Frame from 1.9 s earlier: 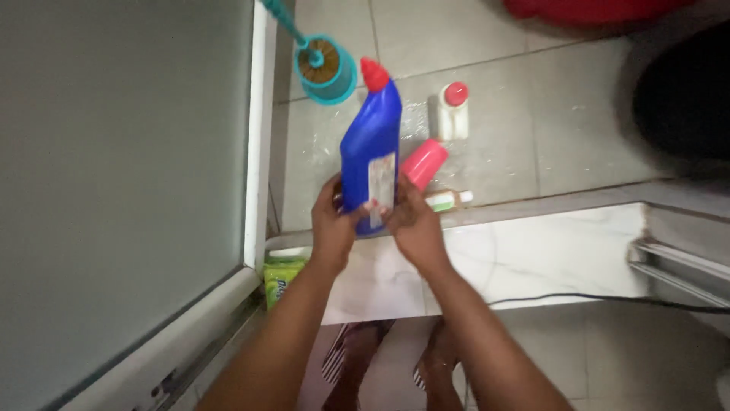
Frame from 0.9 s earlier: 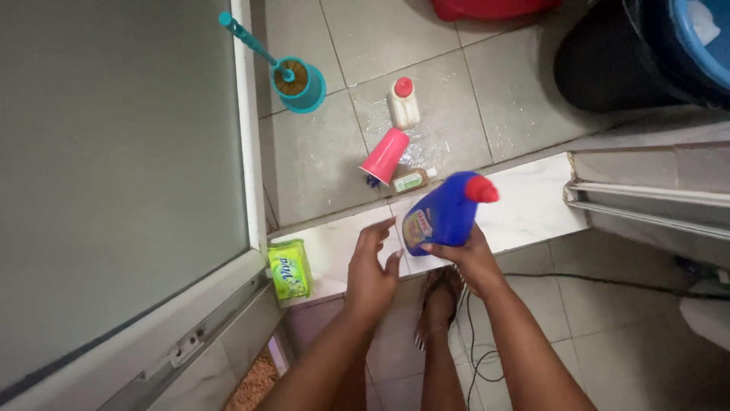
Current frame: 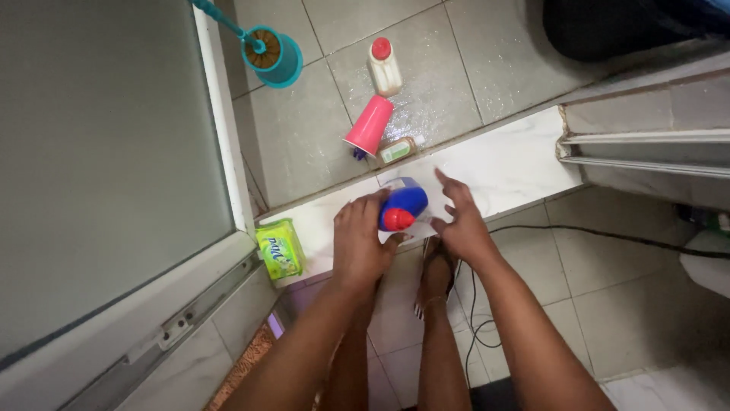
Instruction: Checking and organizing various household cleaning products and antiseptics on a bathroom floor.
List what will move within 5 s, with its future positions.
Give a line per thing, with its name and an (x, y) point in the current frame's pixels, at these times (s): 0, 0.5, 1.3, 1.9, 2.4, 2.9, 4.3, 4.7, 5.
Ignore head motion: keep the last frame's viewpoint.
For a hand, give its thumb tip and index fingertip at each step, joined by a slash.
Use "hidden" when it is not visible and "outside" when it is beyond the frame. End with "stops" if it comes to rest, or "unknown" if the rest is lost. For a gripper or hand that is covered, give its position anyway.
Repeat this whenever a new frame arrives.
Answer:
red bottle cap: (397, 219) (410, 228) (411, 226) (445, 215) (476, 220) (488, 229) (410, 223) (400, 220) (398, 221)
right hand: (426, 226)/(429, 172) (403, 224)/(421, 228) (403, 239)/(411, 218) (440, 230)/(442, 202) (494, 219)/(468, 210) (496, 229)/(463, 217) (417, 226)/(414, 209) (401, 222)/(406, 211) (396, 237)/(400, 210)

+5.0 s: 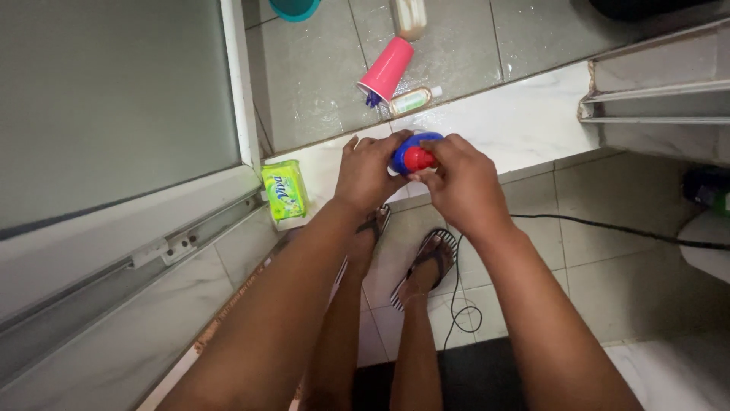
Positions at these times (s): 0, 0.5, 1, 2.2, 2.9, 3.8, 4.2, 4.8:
large blue toilet cleaner bottle: (414, 151) (416, 156) (412, 156) (408, 159) (411, 157) (426, 161) (456, 204) (617, 308)
red bottle cap: (417, 159) (411, 167) (416, 164) (418, 164) (419, 164) (417, 165) (456, 207) (643, 333)
left hand: (417, 178)/(411, 132) (409, 185)/(409, 145) (414, 181)/(410, 138) (410, 183)/(410, 142) (411, 181)/(410, 142) (436, 186)/(422, 145) (455, 226)/(455, 184) (622, 327)/(676, 263)
right hand: (413, 175)/(421, 148) (417, 147)/(435, 173) (413, 171)/(421, 156) (402, 178)/(434, 160) (406, 174)/(428, 170) (440, 246)/(452, 231) (479, 250)/(486, 243) (624, 333)/(648, 303)

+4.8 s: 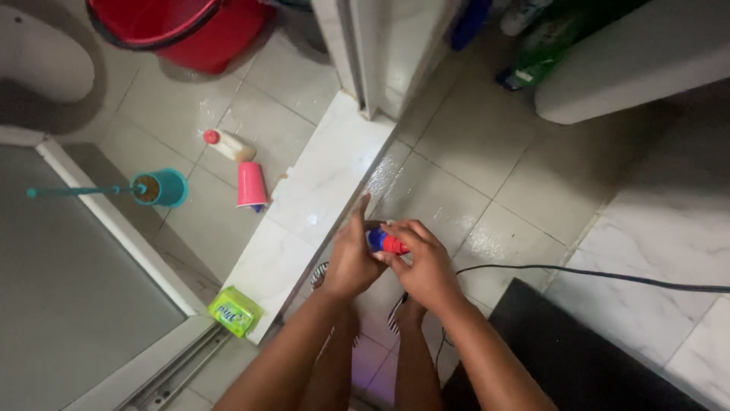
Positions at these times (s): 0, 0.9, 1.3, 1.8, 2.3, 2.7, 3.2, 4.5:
large blue toilet cleaner bottle: (379, 240) (505, 184) (521, 174) (508, 149) (489, 157) (478, 163) (477, 167) (496, 145)
red bottle cap: (395, 244) (527, 190) (543, 179) (529, 157) (501, 165) (486, 173) (482, 179) (509, 156)
left hand: (386, 250)/(362, 192) (516, 202)/(514, 140) (522, 187)/(518, 134) (486, 188)/(468, 168) (472, 184)/(467, 163) (465, 203)/(459, 174) (470, 192)/(461, 171) (480, 171)/(479, 142)
right hand: (377, 255)/(384, 223) (515, 201)/(526, 171) (527, 181)/(544, 165) (518, 158)/(532, 153) (492, 171)/(503, 156) (481, 178)/(489, 165) (486, 176)/(490, 181) (487, 156)/(504, 157)

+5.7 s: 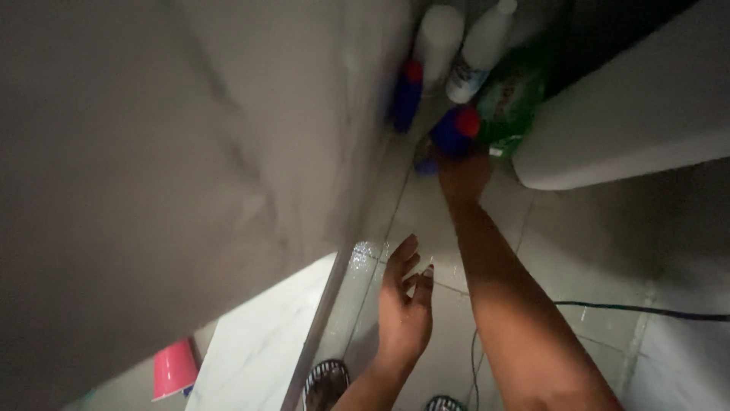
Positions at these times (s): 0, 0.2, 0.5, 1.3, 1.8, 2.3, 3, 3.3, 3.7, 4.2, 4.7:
large blue toilet cleaner bottle: (452, 135) (446, 114) (444, 98) (434, 94) (448, 99) stops
red bottle cap: (468, 121) (457, 97) (452, 79) (438, 69) (435, 89) stops
small blue bottle with red cap: (406, 98) (406, 98) (406, 98) (406, 98) (401, 94) (411, 111) (438, 158) (454, 235) (448, 262) (465, 321) (465, 321)
left hand: (425, 271)/(411, 239) (423, 239)/(409, 206) (418, 205)/(402, 173) (417, 243)/(399, 211) (422, 256)/(406, 220) (426, 261)/(408, 223) (406, 293)/(389, 259) (414, 285)/(402, 263) (416, 265)/(408, 246) (396, 290)/(389, 276) (405, 277)/(403, 259)
right hand: (432, 145)/(466, 134) (429, 126)/(459, 119) (428, 114)/(453, 112) (427, 126)/(457, 116) (411, 86)/(415, 57) (395, 94)/(403, 79) (452, 177)/(457, 160) (460, 245)/(458, 227) (443, 269)/(440, 249) (446, 271)/(464, 240) (434, 230)/(441, 209)

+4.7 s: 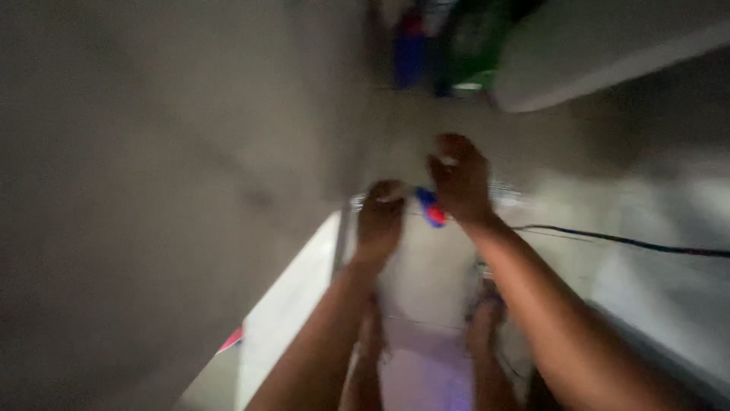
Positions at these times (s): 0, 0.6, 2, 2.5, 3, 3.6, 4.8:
large blue toilet cleaner bottle: (408, 55) (408, 55) (457, 15) outside stops
small blue bottle with red cap: (431, 208) (431, 208) (431, 208) (431, 208) (473, 120) (460, 135) (439, 57)
left hand: (402, 203)/(401, 187) (389, 224)/(388, 208) (415, 216)/(411, 203) (418, 203)/(414, 188) (423, 196)/(423, 184) (428, 199)/(425, 191) (421, 216)/(415, 203)
right hand: (430, 156)/(437, 136) (447, 79)/(456, 53) outside (468, 52)/(475, 59) (440, 188)/(453, 169) (453, 176)/(452, 180) (450, 42)/(455, 47)

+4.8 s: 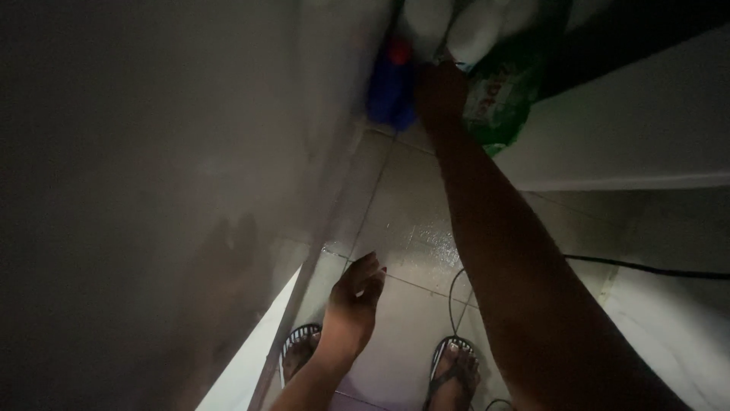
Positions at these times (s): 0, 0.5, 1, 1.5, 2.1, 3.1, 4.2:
left hand: (376, 279)/(372, 259) (380, 273)/(372, 254) (386, 287)/(385, 274) (366, 306)/(373, 304) outside outside (4, 406)/(17, 399)
right hand: (424, 73)/(430, 79) (393, 139)/(404, 137) (422, 273)/(419, 259) (407, 315)/(407, 297) (364, 404)/(363, 381) outside (64, 325)/(66, 319)

